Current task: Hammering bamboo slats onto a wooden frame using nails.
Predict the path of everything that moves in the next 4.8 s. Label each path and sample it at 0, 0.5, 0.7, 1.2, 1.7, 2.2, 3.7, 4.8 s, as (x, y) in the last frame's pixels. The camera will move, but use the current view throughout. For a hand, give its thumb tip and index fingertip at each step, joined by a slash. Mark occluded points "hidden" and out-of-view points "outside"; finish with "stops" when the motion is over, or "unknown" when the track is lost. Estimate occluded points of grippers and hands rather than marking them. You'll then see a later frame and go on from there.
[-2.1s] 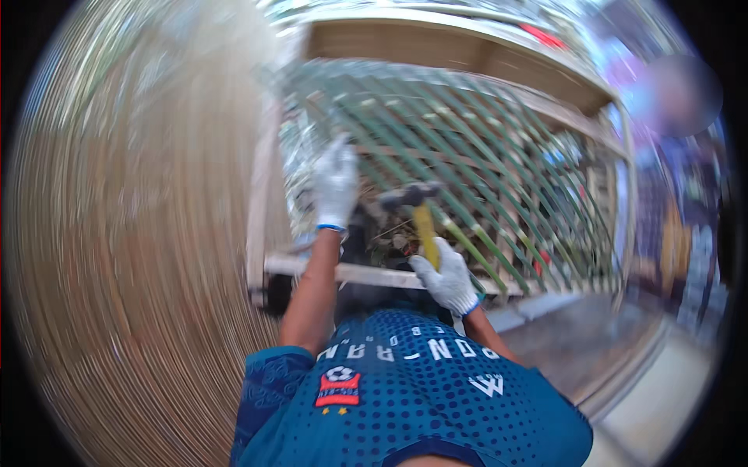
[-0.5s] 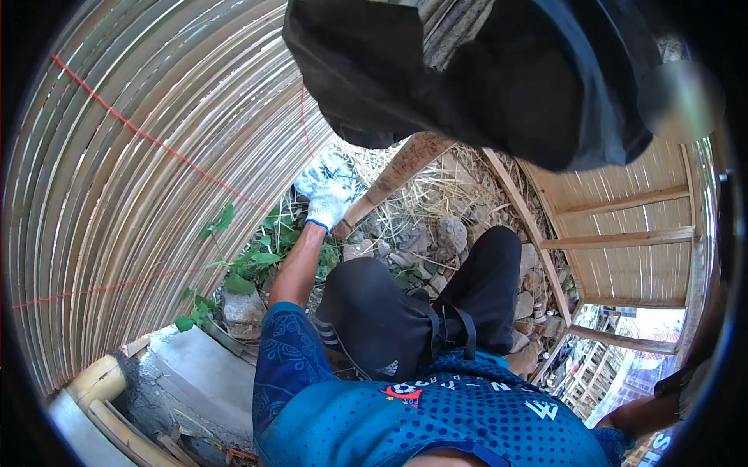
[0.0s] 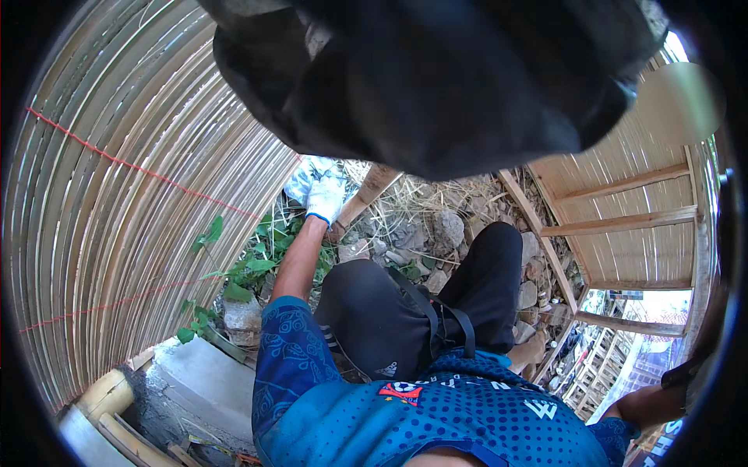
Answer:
left hand: (339, 190)/(337, 185) (298, 204)/(292, 202) (257, 260)/(255, 258) unknown

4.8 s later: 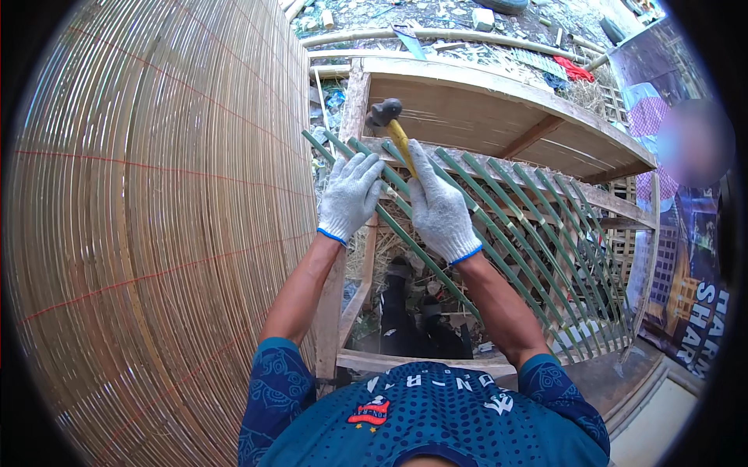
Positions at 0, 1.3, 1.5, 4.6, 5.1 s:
yellow-handled hammer: (399, 138) (509, 333) (468, 362) hidden (523, 352)
left hand: (378, 183)/(383, 161) (382, 299)/(385, 279) (426, 383)/(432, 371) (336, 282)/(334, 283) (343, 303)/(337, 302)
right hand: (415, 184)/(422, 139) (507, 354)/(510, 345) (475, 383)/(476, 369) unknown

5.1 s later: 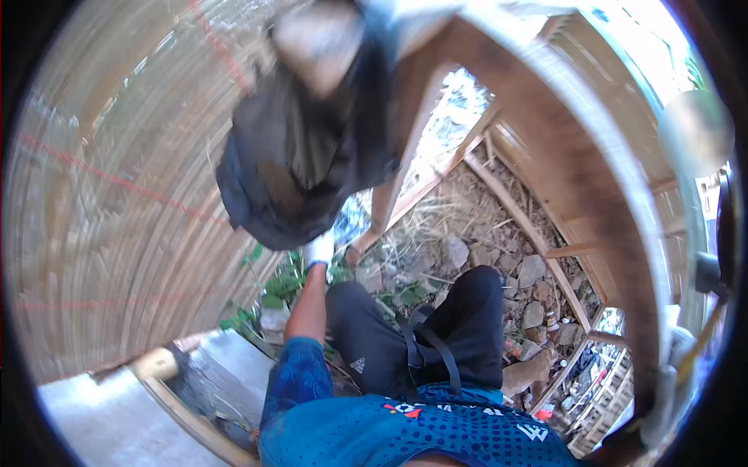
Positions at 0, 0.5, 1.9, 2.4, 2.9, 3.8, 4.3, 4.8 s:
yellow-handled hammer: (705, 329) (642, 315) (663, 219) (663, 215) (673, 203) (592, 18) (588, 11) (588, 14)
left hand: (330, 227)/(321, 222) (367, 333)/(363, 332) (537, 4)/(537, 2) (546, 0)/outside (553, 5)/(551, 3) (546, 20)/(545, 17) (553, 20)/(550, 16) (541, 11)/(549, 11)
right hand: (674, 366)/(685, 335) (630, 365)/(632, 352) (663, 244)/(670, 229) (663, 239)/(670, 226) (676, 226)/(679, 214) (595, 26)/(602, 41) stops

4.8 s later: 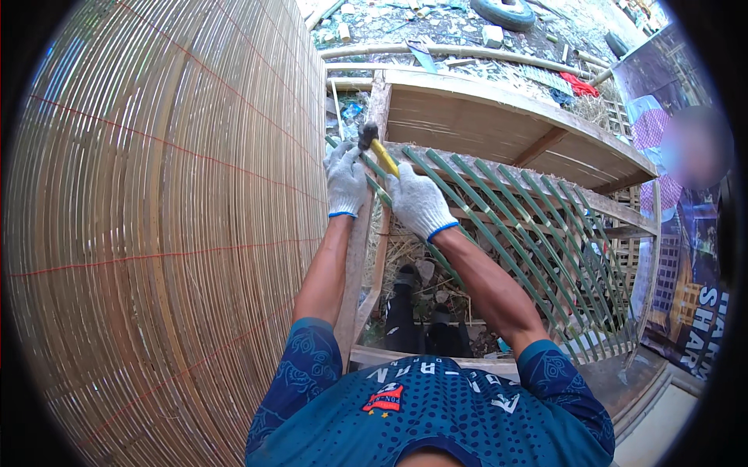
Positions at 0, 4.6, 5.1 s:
left hand: (354, 163)/(357, 148) (356, 286)/(347, 284) (360, 289)/(351, 285)

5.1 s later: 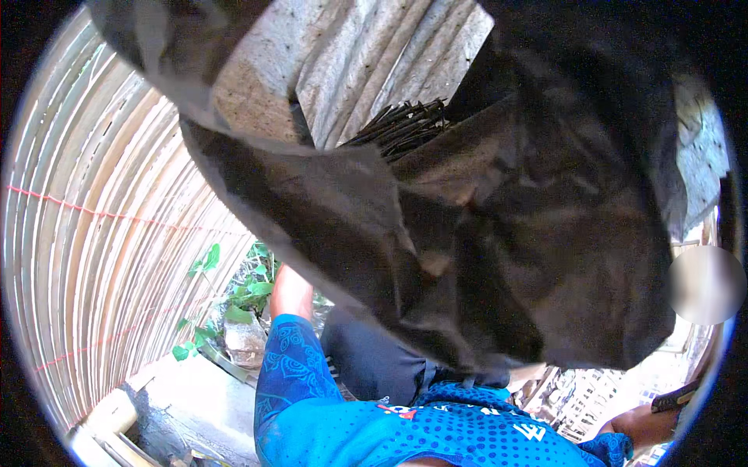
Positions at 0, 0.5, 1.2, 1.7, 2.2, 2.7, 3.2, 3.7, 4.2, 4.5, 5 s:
yellow-handled hammer: hidden hidden hidden hidden hidden (655, 61) (639, 32) (627, 17) (645, 35) (684, 150) (694, 154)
left hand: (335, 208)/(325, 193) (313, 223)/(301, 204) unknown

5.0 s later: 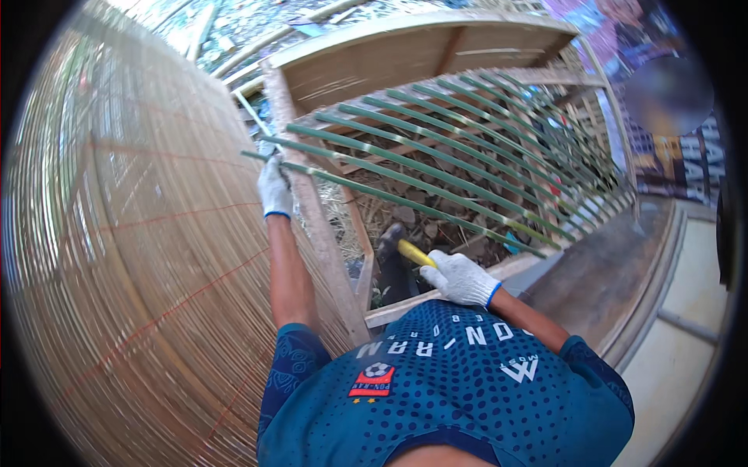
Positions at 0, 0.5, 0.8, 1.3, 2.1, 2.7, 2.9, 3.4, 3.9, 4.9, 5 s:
yellow-handled hammer: (414, 253) (412, 280) (416, 274) (401, 227) (312, 160) (303, 158) (307, 158) (413, 231) (460, 247) (558, 243) (564, 243)
left hand: (274, 155)/(281, 159) (271, 156)/(276, 166) (271, 155)/(278, 164) (275, 154)/(280, 151) (281, 152)/(289, 160) (280, 151)/(288, 154) (282, 149)/(291, 151) (282, 237)/(281, 223) (444, 249)/(440, 226) (550, 258)/(550, 256) (555, 257)/(555, 253)
right hand: (423, 271)/(435, 266) (424, 297)/(432, 292) (427, 291)/(436, 285) (414, 250)/(415, 234) (327, 178)/(335, 171) (321, 175)/(332, 169) (324, 174)/(337, 169) (424, 254)/(430, 246) (458, 277)/(460, 257) (548, 271)/(545, 259) (552, 270)/(548, 261)

